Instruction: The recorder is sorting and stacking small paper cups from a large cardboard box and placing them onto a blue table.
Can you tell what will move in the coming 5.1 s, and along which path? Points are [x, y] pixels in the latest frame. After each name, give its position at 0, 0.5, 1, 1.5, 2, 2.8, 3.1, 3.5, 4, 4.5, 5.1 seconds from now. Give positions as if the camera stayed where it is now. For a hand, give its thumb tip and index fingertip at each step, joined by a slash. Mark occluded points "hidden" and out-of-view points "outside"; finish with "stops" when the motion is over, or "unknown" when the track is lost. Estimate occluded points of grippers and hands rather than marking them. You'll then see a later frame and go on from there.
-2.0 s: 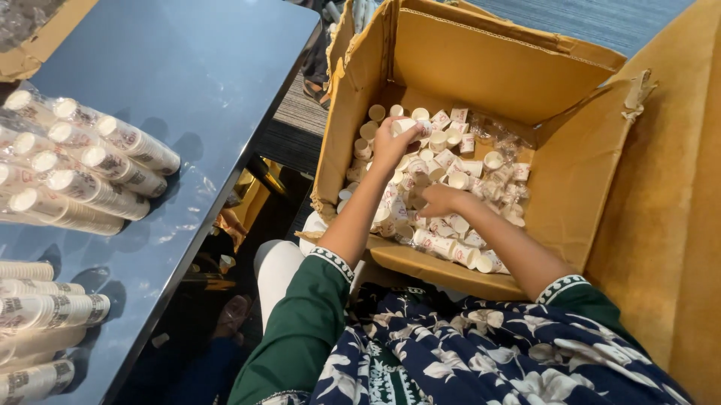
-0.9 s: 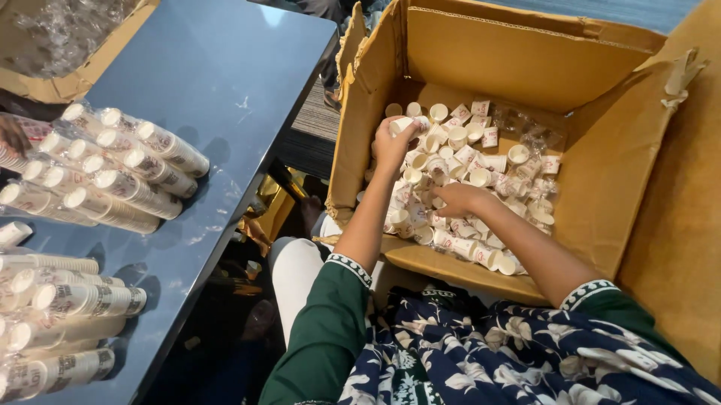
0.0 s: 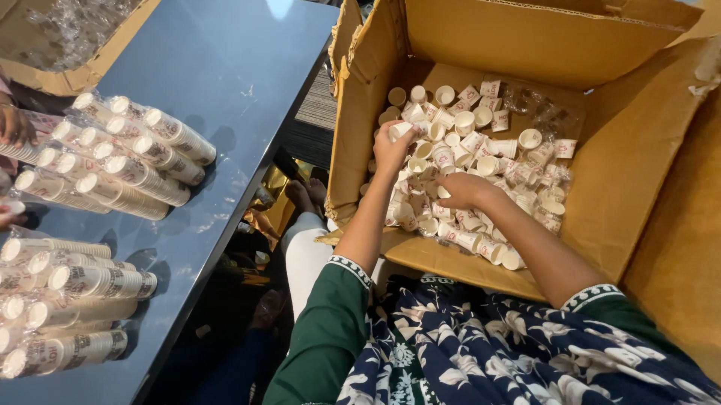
stack of nested paper cups: [402, 132] [403, 131] [404, 134] [407, 135] [413, 133] [424, 127] [429, 128] [451, 129] [448, 125] [436, 111] [447, 115]
small white paper cup: hidden hidden hidden hidden hidden [444, 212] [449, 160] [482, 108] [470, 122] hidden hidden
left hand: [416, 127]/[404, 124] [415, 128]/[403, 124] [418, 132]/[406, 127] [421, 133]/[409, 127] [425, 131]/[413, 125] [438, 127]/[424, 119] [440, 128]/[431, 118] [453, 118]/[451, 119] [454, 120]/[452, 120] [439, 103]/[432, 104] [455, 109]/[447, 109]
right hand: [442, 206]/[437, 186] [446, 197]/[441, 177] [446, 197]/[443, 176] [445, 199]/[442, 178] [441, 214]/[438, 191] [451, 225]/[447, 203] [446, 181]/[462, 162] [482, 116]/[489, 96] [461, 137]/[468, 112] [441, 234]/[447, 212] [473, 235]/[455, 222]

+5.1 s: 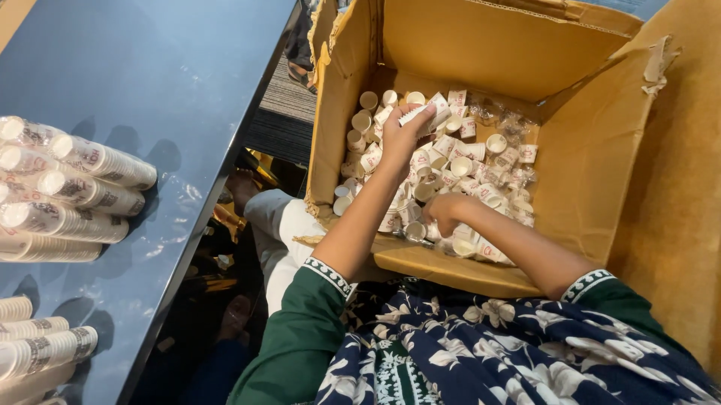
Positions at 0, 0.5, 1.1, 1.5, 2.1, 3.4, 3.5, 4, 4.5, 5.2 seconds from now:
stack of nested paper cups: [422, 113] [416, 117] [411, 119] [422, 129] [419, 121] [412, 118] [412, 118] [427, 135] [422, 125] [414, 114]
small white paper cup: hidden hidden hidden [457, 117] [439, 107] hidden hidden hidden hidden hidden
left hand: [430, 107]/[422, 107] [423, 109]/[415, 109] [417, 112]/[409, 112] [426, 122]/[420, 116] [419, 113]/[411, 110] [422, 115]/[415, 107] [422, 116]/[416, 107] [430, 126]/[432, 120] [432, 126]/[429, 121] [420, 117]/[418, 107]
right hand: [449, 231]/[431, 219] [430, 235]/[420, 209] [435, 217]/[424, 208] [446, 131]/[457, 123] [448, 126]/[445, 96] [425, 194]/[415, 176] [425, 186]/[417, 165] [462, 107]/[456, 98] [447, 119]/[445, 102] [438, 204]/[421, 176]

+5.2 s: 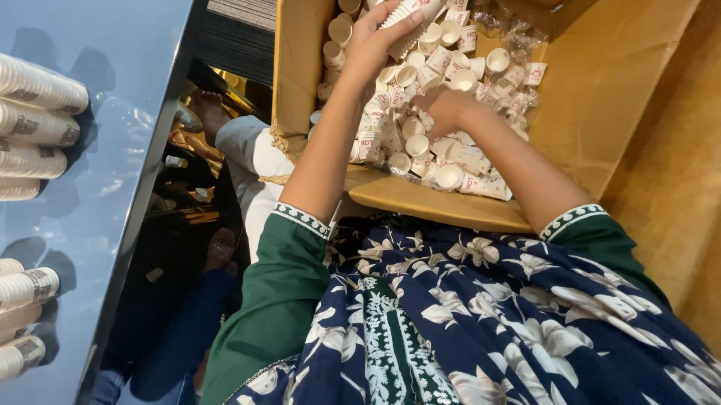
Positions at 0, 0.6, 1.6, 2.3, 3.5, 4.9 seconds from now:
stack of nested paper cups: [409, 13] [431, 18] [421, 20] [420, 17] [449, 34] [416, 0]
small white paper cup: [424, 117] [451, 1] hidden hidden hidden hidden
small white paper cup: hidden hidden hidden [444, 132] [473, 10] hidden
left hand: [415, 17]/[414, 5] [431, 35]/[424, 23] [437, 30]/[425, 26] [436, 28]/[425, 25] [448, 53]/[446, 46] [432, 0]/[424, 12]
right hand: [431, 133]/[413, 98] outside [468, 116]/[458, 97] [462, 132]/[448, 126] [480, 8]/outside [413, 128]/[407, 114]

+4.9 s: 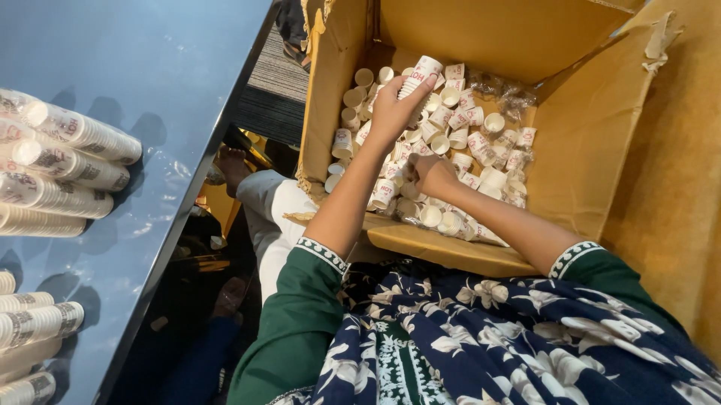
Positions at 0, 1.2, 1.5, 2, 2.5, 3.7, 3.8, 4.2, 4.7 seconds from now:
stack of nested paper cups: [419, 80] [422, 81] [417, 79] [421, 85] [428, 100] [420, 85] [419, 86] [421, 94] [424, 92]
small white paper cup: hidden hidden hidden [404, 185] [435, 74] hidden hidden hidden hidden
small white paper cup: hidden hidden hidden hidden hidden hidden hidden [447, 115] [468, 84]
left hand: [432, 80]/[425, 88] [432, 77]/[432, 90] [425, 72]/[423, 83] [428, 80]/[426, 93] [436, 100]/[430, 112] [427, 81]/[416, 94] [427, 82]/[417, 95] [430, 87]/[425, 100] [431, 85]/[429, 101]
right hand: [418, 181]/[413, 169] [449, 101]/[453, 87] [412, 216]/[413, 192] [417, 183]/[418, 175] [457, 87]/[461, 92] [426, 139]/[419, 119] [429, 135]/[425, 124] [459, 110]/[459, 99] [460, 100]/[460, 64]

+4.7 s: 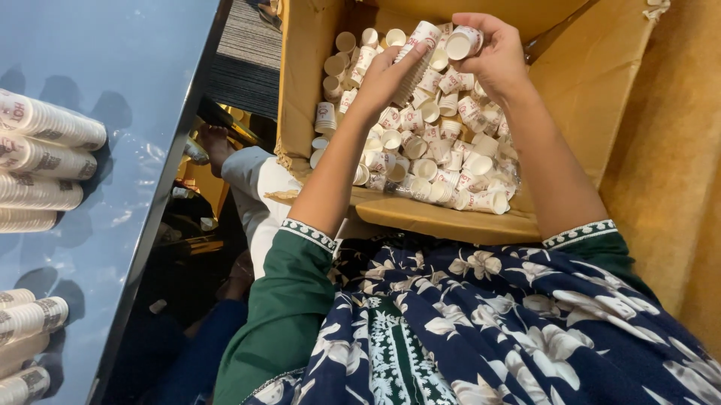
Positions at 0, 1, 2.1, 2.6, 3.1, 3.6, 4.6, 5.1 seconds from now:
stack of nested paper cups: [415, 53] [429, 67] [430, 51] [426, 55] [429, 51] [429, 52] [423, 48] [421, 51]
small white paper cup: hidden hidden [451, 94] [466, 65] [483, 28] [489, 10] hidden hidden
left hand: [422, 45]/[420, 63] [444, 62]/[438, 46] [438, 55]/[428, 58] [434, 53]/[428, 59] [436, 51]/[432, 56] [432, 52]/[438, 47] [423, 33]/[428, 42] [424, 42]/[423, 45]
right hand: [454, 61]/[454, 19] [455, 57]/[451, 52] [458, 89]/[457, 77] [489, 46]/[485, 38] [475, 34]/[470, 22] [511, 4]/outside [419, 136]/[413, 127] [450, 38]/[455, 25]

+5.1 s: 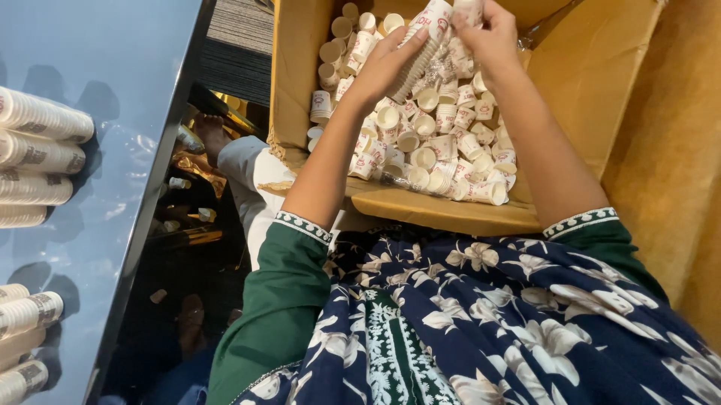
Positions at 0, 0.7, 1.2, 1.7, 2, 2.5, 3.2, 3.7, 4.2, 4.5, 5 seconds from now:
stack of nested paper cups: [420, 43] [416, 38] [418, 39] [420, 42] [424, 44] [428, 40] [414, 35] [409, 38] [424, 62] [433, 59] [419, 55]
small white paper cup: hidden hidden hidden [426, 105] [473, 24] [443, 9] hidden hidden hidden hidden hidden
clear plastic wrapper: hidden hidden hidden hidden hidden hidden hidden [432, 64] [449, 6] [444, 10] outside
left hand: [423, 34]/[422, 37] [419, 26]/[420, 20] [419, 32]/[422, 27] [419, 35]/[420, 29] [423, 37]/[426, 32] [428, 34]/[430, 24] [417, 18]/[416, 8] [408, 21]/[412, 12] [427, 54]/[429, 45] [433, 51]/[441, 38] [420, 45]/[426, 42]
right hand: [450, 30]/[455, 15] [423, 82]/[417, 79] [421, 106]/[419, 98] [421, 121]/[428, 96] [459, 42]/[472, 9] [459, 9]/[449, 2] [446, 101]/[424, 84] [429, 82]/[427, 69] [467, 8]/[473, 7] [461, 26]/[464, 13] [459, 6]/[456, 3]

